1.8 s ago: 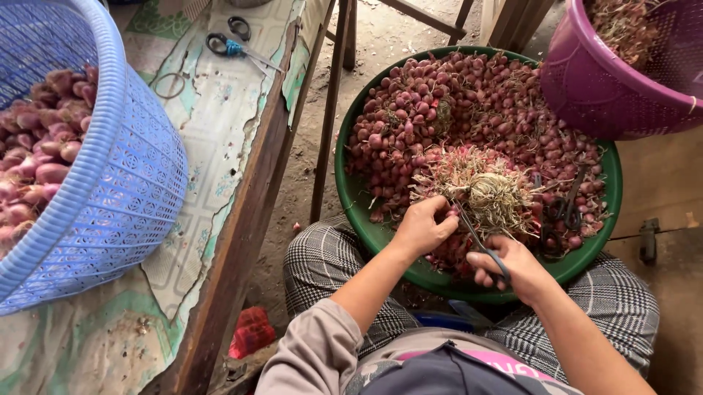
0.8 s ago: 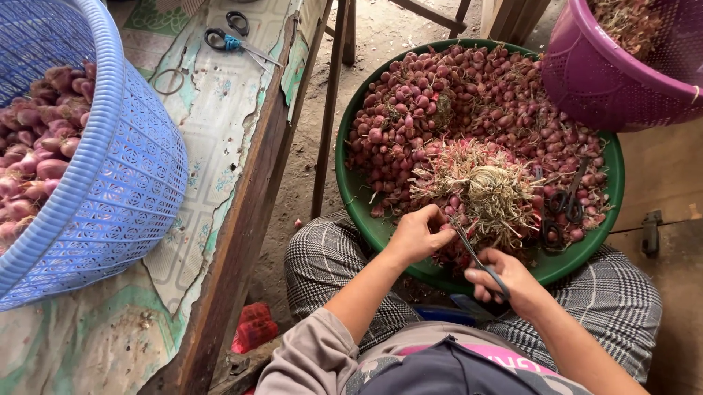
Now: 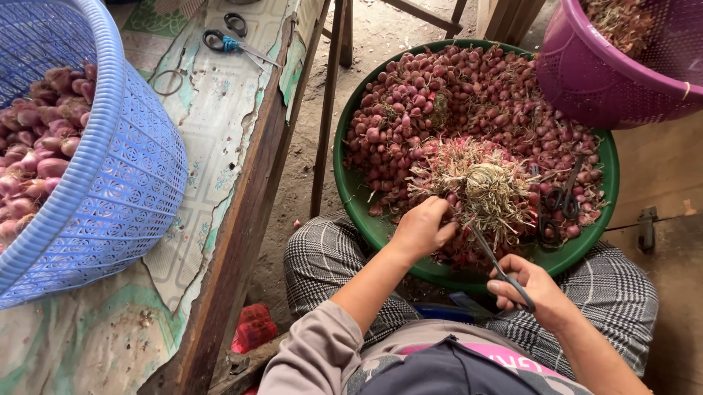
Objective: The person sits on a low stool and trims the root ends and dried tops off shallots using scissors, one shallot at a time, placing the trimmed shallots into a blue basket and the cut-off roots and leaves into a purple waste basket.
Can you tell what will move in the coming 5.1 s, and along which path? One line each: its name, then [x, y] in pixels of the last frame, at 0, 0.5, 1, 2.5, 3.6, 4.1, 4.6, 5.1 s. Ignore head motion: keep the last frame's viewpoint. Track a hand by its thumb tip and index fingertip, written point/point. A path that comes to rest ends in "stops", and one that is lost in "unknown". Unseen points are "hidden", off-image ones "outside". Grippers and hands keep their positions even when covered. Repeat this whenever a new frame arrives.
black-handled scissors: [498, 267] [498, 263] [473, 244] [509, 273] [486, 267] [473, 263] [464, 252] [478, 256]
left hand: [455, 224]/[448, 210] [453, 223]/[455, 205] [450, 221]/[448, 217] [462, 244]/[452, 235] [437, 239]/[430, 222] [433, 235]/[432, 236] [432, 232]/[435, 236] [426, 225]/[421, 230]
right hand: [491, 281]/[492, 276] [495, 279]/[496, 277] [468, 257]/[470, 253] [504, 290]/[507, 280] [486, 284]/[487, 274] [469, 280]/[473, 268] [457, 268]/[465, 260] [471, 273]/[475, 262]

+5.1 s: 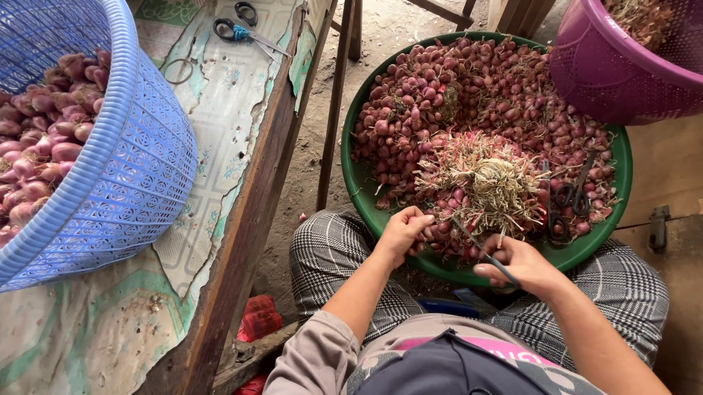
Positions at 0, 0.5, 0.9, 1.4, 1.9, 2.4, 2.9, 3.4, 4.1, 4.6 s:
black-handled scissors: [484, 252] [487, 259] [474, 246] [429, 176] [464, 129] [526, 160] [538, 172] [528, 197] [514, 213] [497, 198]
left hand: [432, 220]/[428, 225] [447, 231]/[443, 228] [446, 230]/[448, 233] [405, 162]/[409, 164] [253, 78]/[158, 20] [445, 194]/[455, 175] [478, 211]/[477, 163] [463, 158]/[467, 145] [467, 176]/[459, 168] [464, 176]/[465, 177]
right hand: [477, 269]/[481, 258] [482, 277]/[486, 267] [468, 262]/[475, 252] [410, 191]/[413, 164] [442, 150]/[463, 117] [493, 176]/[526, 145] [510, 167]/[517, 149] [497, 196]/[525, 160] [509, 232]/[513, 227] [490, 208]/[498, 208]

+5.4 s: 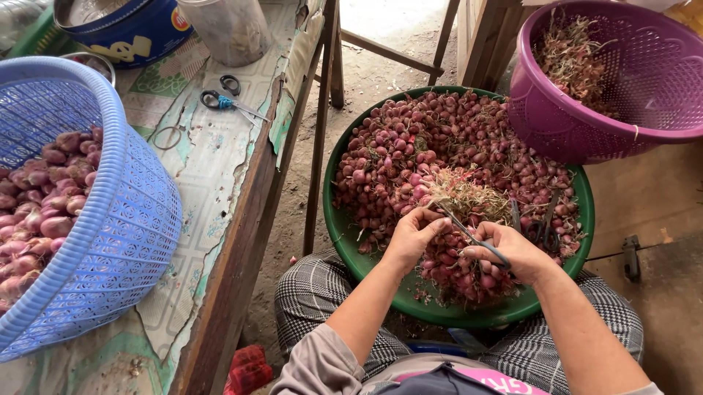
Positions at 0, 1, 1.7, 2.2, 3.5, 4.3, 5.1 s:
black-handled scissors: [475, 239] [471, 240] [493, 250] [493, 248] [460, 240] [472, 230] [477, 238]
left hand: [443, 220]/[444, 219] [442, 213]/[439, 214] [413, 206]/[411, 212] [426, 221]/[416, 210] [430, 224]/[427, 223] [446, 216]/[442, 206] [429, 211]/[420, 203]
right hand: [465, 250]/[475, 243] [463, 250]/[473, 248] [474, 253]/[481, 248] [486, 264]/[494, 260] [453, 253]/[467, 247] [462, 233]/[467, 238] [471, 249]/[476, 249]

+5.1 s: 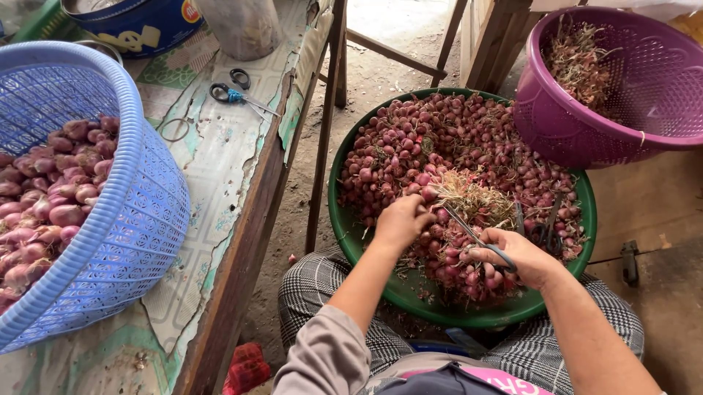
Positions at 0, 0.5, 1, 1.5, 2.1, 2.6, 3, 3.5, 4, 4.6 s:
black-handled scissors: [479, 240] [468, 238] [472, 243] [471, 240] [305, 178] [494, 233] [472, 243] [467, 238] [461, 234] [464, 244]
tied bunch of shallots with dried tops: [469, 229] [470, 227] [469, 231] [455, 235] [455, 235] [465, 228] stops
left hand: [431, 212]/[422, 204] [438, 220]/[428, 225] [441, 223]/[436, 221] [432, 226]/[435, 220] [206, 119]/[155, 102] [429, 194]/[425, 184] [437, 207]/[430, 200] [439, 216]/[433, 215] [437, 220]/[432, 220] [422, 201]/[416, 192]
right hand: [473, 250]/[478, 251] [461, 249]/[465, 253] [461, 256]/[472, 251] [453, 247]/[459, 233] [296, 196]/[289, 146] [482, 244]/[487, 243] [461, 254]/[471, 252] [455, 246]/[467, 245] [453, 246]/[466, 245] [449, 256]/[464, 254]

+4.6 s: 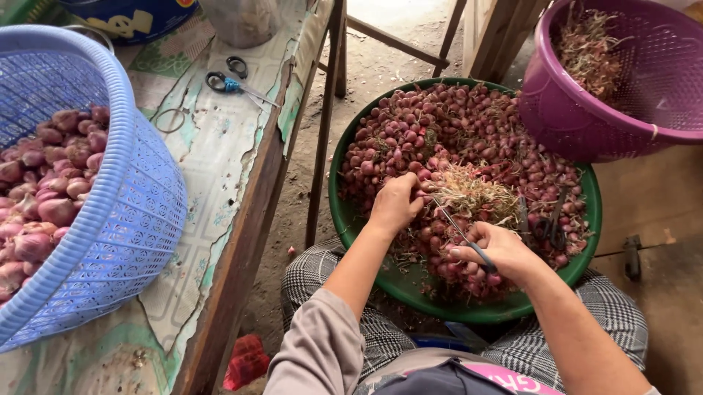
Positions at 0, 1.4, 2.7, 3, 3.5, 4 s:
black-handled scissors: [466, 238] [534, 191] [528, 184] stops
dark grey metal scissors: [554, 219] hidden [548, 215] [562, 224] [483, 246] [461, 247]
left hand: [423, 194]/[418, 185] [441, 216]/[450, 217] [455, 230]/[465, 229] [439, 228]/[454, 225] [395, 206]/[396, 200] [420, 203]/[415, 192]
right hand: [451, 250]/[466, 248] [531, 203]/[540, 190] [529, 225]/[549, 211] [555, 240]/[557, 214] [480, 267]/[478, 253] [453, 254]/[463, 254]

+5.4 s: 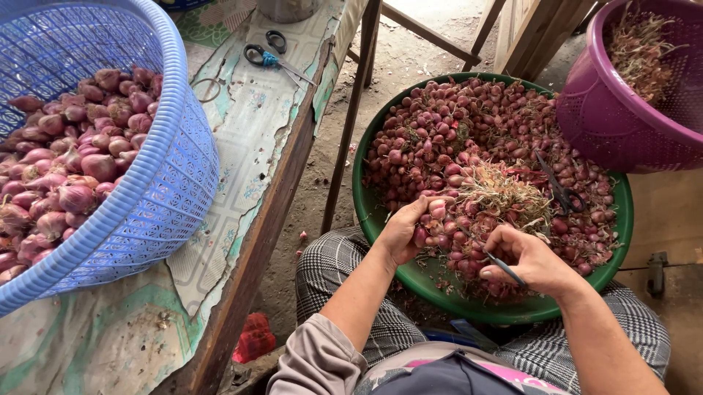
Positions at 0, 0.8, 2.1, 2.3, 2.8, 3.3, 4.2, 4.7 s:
dark grey metal scissors: [494, 261] [507, 244] [529, 283] [534, 294] [510, 276] [507, 294] [492, 277] [494, 280]
left hand: [425, 196]/[448, 199] [461, 220]/[464, 226] [492, 260]/[479, 245] [493, 258]/[482, 247] [483, 255]/[477, 254] [438, 247]/[433, 241] [473, 260]/[464, 259] [469, 257]/[464, 260]
right hand: [482, 274]/[486, 253] [501, 256]/[506, 243] [524, 294]/[529, 288] [531, 311]/[533, 304] [504, 288]/[510, 281] [506, 311]/[507, 298] [485, 291]/[494, 285] [484, 292]/[493, 285]

